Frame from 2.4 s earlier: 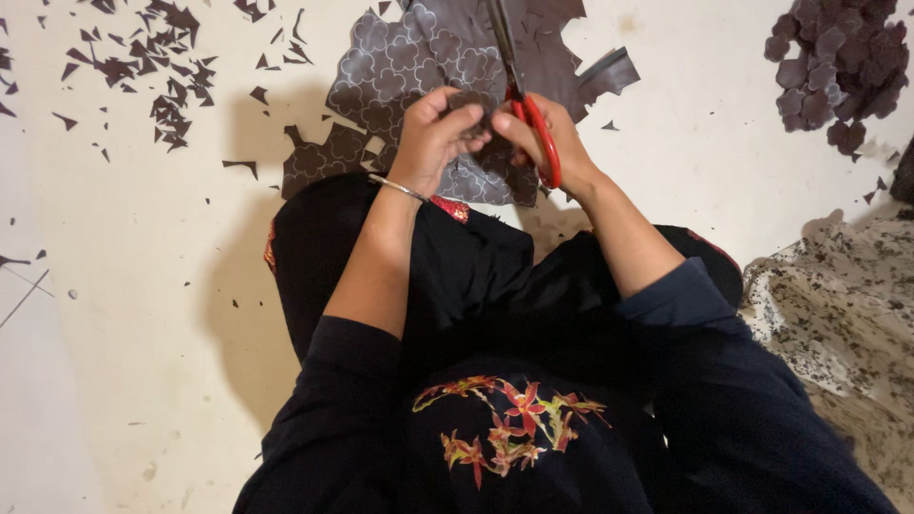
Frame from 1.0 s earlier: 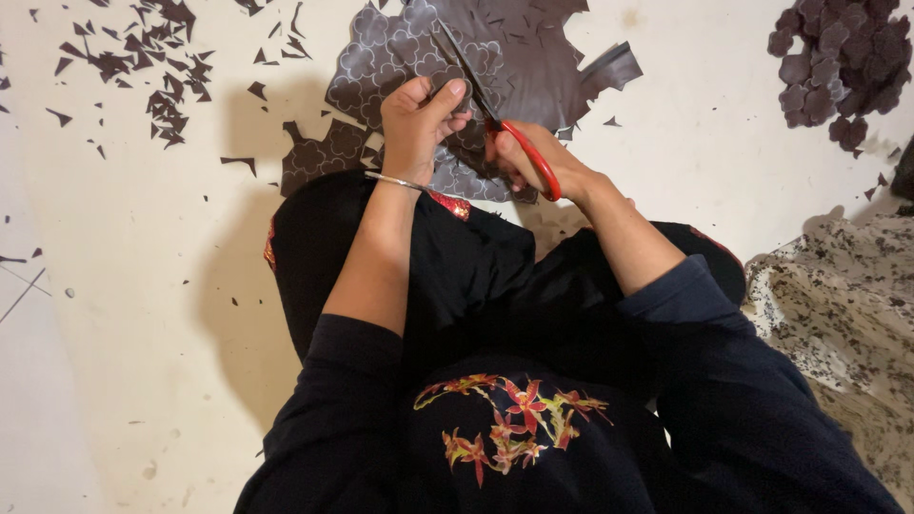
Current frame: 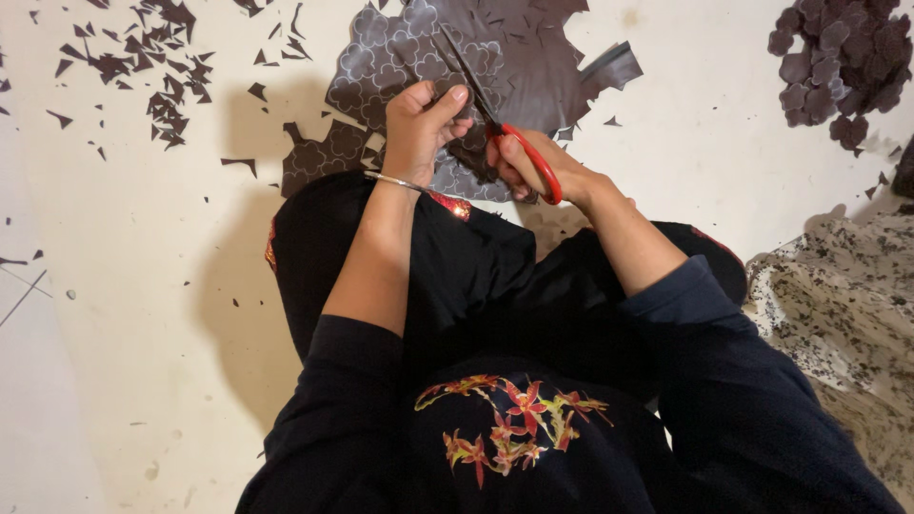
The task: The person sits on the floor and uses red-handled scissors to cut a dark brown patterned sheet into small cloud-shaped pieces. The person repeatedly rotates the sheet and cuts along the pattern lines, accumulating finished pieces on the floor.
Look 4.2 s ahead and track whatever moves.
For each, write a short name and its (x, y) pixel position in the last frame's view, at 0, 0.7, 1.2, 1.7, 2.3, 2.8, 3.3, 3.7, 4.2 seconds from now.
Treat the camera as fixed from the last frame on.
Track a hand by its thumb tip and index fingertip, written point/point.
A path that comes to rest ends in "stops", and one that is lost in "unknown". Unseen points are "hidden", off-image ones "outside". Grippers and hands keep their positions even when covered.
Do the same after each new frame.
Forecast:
red-handled scissors: (496, 126) (497, 120) (510, 87) (510, 88) (500, 107) (499, 106) (503, 102) (522, 86) (501, 101)
small brown flower-shaped piece: (453, 94) (456, 93) (455, 85) (442, 68) (450, 73) (446, 69) (444, 67) (486, 115) (441, 73)
left hand: (460, 88)/(460, 100) (464, 86)/(465, 98) (467, 85)/(465, 82) (452, 68)/(454, 70) (458, 68)/(458, 77) (455, 67)/(456, 75) (453, 67)/(452, 73) (486, 112)/(487, 100) (445, 64)/(445, 64)
right hand: (507, 136)/(498, 167) (515, 129)/(499, 163) (488, 116)/(499, 120) (499, 114)/(497, 113) (504, 126)/(487, 136) (505, 116)/(503, 148) (498, 116)/(509, 150) (500, 117)/(512, 117) (496, 127)/(489, 123)

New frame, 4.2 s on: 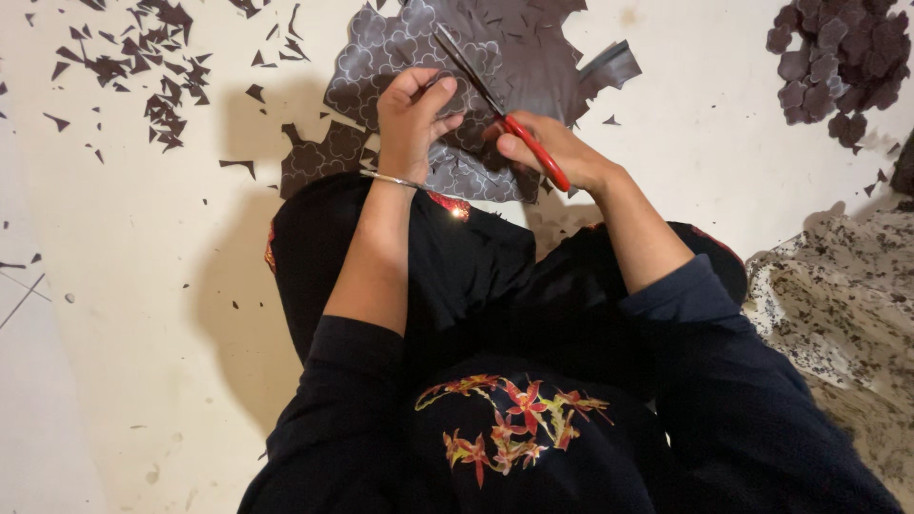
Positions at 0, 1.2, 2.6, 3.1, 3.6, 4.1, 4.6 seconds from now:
red-handled scissors: (504, 117) (497, 120) (497, 96) (489, 103) (497, 98) stops
small brown flower-shaped piece: (444, 90) (434, 84) (438, 75) (438, 72) (437, 75) (427, 66) (425, 57)
left hand: (448, 81)/(448, 81) (445, 79)/(440, 77) (446, 78)/(442, 75) (447, 75)/(442, 72) (442, 80)/(442, 75) (427, 69)/(431, 64) (423, 66)/(418, 62)
right hand: (499, 144)/(492, 137) (506, 129)/(502, 165) (490, 121)/(486, 126) (490, 125)/(480, 137) (500, 109)/(486, 140) (489, 106)/(484, 124) (486, 113)/(486, 119)

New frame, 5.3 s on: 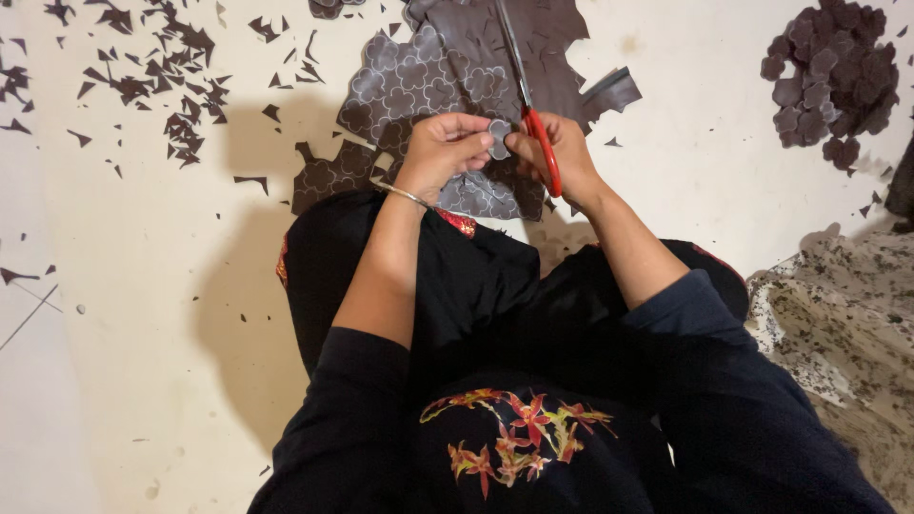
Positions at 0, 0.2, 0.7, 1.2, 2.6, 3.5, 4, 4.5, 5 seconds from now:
red-handled scissors: (528, 110) (534, 104) (550, 82) (630, 72) (550, 89) (579, 82) (546, 91) (528, 113) (515, 124)
dark brown flower-patterned sheet: (416, 87) (416, 87) (416, 87) (456, 107) (446, 76) (473, 103) (423, 79) (418, 63) (362, 48)
left hand: (487, 138)/(488, 126) (482, 135)/(488, 117) (464, 144)/(461, 137) (464, 40)/outside (462, 130)/(463, 112) (454, 137)/(452, 131) (449, 143)/(449, 137) (444, 153)/(449, 153) (418, 113)/(421, 128)
right hand: (509, 138)/(521, 142) (511, 132)/(523, 137) (524, 106)/(534, 121) (596, 84)/(583, 90) (532, 100)/(519, 109) (525, 121)/(536, 76) (514, 116)/(515, 118) (498, 135)/(508, 138) (493, 142)/(500, 143)

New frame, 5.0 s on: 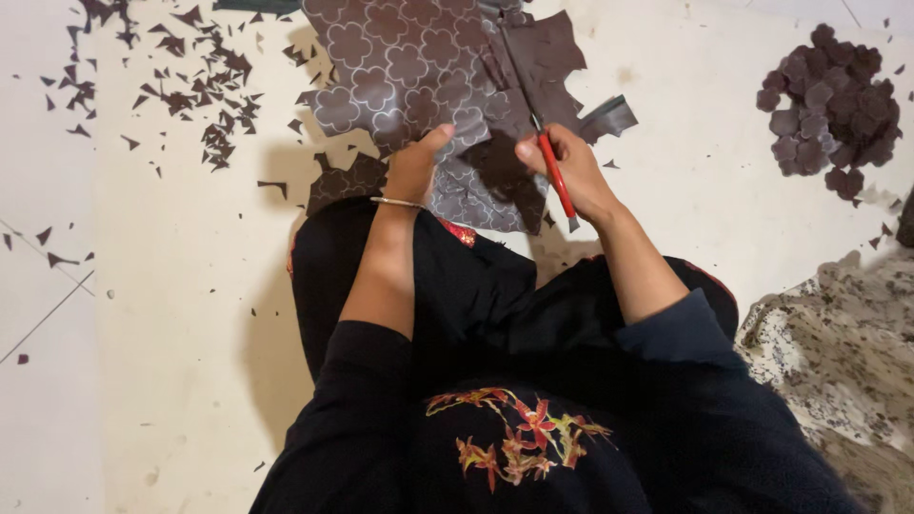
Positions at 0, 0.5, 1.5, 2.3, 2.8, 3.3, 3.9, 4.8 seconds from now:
red-handled scissors: (540, 131) (554, 116) (483, 182) (479, 184) (484, 172) stops
dark brown flower-patterned sheet: (400, 64) (462, 79) (384, 70) (396, 84) (443, 100) stops
left hand: (449, 123)/(450, 138) (460, 151)/(467, 125) (414, 102)/(403, 84) (423, 113)/(416, 96) (449, 134)/(444, 116) (451, 135)/(446, 117) (448, 139)/(442, 116) (442, 146)/(438, 134)
right hand: (519, 147)/(525, 151) (531, 131)/(539, 127) (466, 193)/(497, 213) (461, 194)/(492, 215) (470, 182)/(478, 194) (472, 180)/(483, 197) (479, 178)/(497, 205) (484, 183)/(504, 210)

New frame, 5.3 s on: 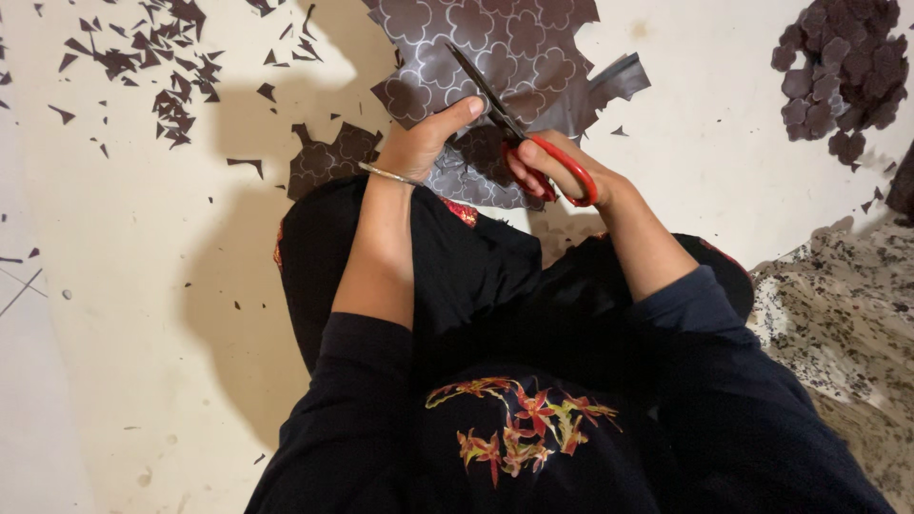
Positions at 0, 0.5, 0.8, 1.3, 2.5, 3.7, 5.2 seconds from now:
red-handled scissors: (517, 133) (508, 132) (505, 130) (498, 133) (503, 132) (547, 147) (530, 129)
dark brown flower-patterned sheet: (481, 54) (482, 54) (475, 54) (477, 56) (478, 57) (459, 60) (438, 53)
left hand: (474, 103)/(471, 84) (472, 103)/(467, 78) (464, 94)/(463, 78) (462, 94)/(456, 67) (453, 89)/(442, 52) (432, 68)/(436, 81) (435, 73)/(426, 74)
right hand: (526, 143)/(532, 180) (515, 145)/(515, 179) (513, 149)/(511, 176) (508, 151)/(498, 177) (503, 147)/(511, 174) (549, 149)/(552, 197) (528, 143)/(530, 167)

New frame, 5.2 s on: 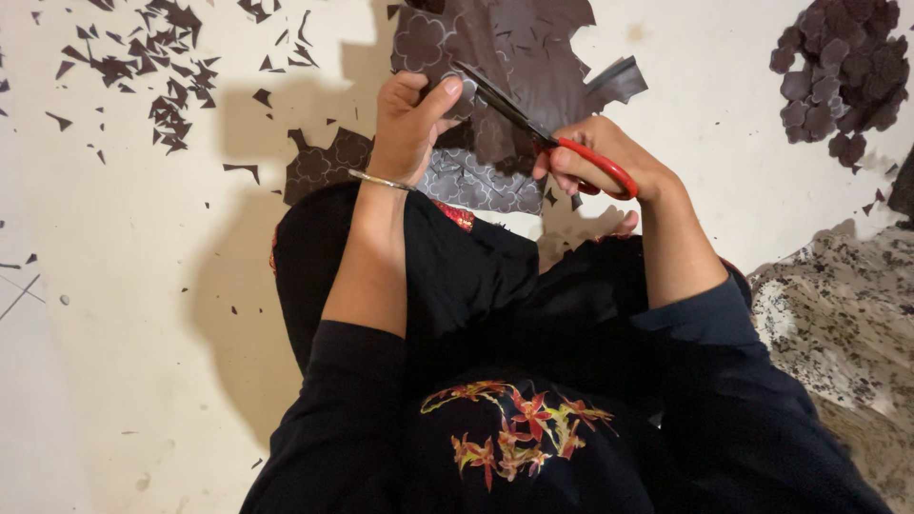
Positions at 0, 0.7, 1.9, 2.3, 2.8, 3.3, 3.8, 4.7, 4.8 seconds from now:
red-handled scissors: (548, 140) (542, 145) (531, 152) (529, 151) (528, 153) (526, 152) (529, 150) (509, 136) (510, 136)
dark brown flower-patterned sheet: (454, 64) (457, 75) (458, 87) (459, 87) (459, 88) (458, 87) (459, 85) (465, 81) (466, 82)
left hand: (451, 85)/(442, 85) (466, 109)/(463, 103) (472, 130)/(470, 123) (477, 132)/(480, 120) (475, 135)/(477, 125) (473, 135)/(475, 125) (474, 133)/(476, 126) (466, 92)/(451, 46) (459, 95)/(427, 35)
right hand: (546, 155)/(547, 178) (564, 157)/(539, 190) (553, 170)/(519, 190) (548, 164)/(522, 187) (551, 168)/(518, 191) (547, 169)/(535, 191) (551, 170)/(546, 187) (520, 153)/(521, 175) (516, 149)/(521, 176)

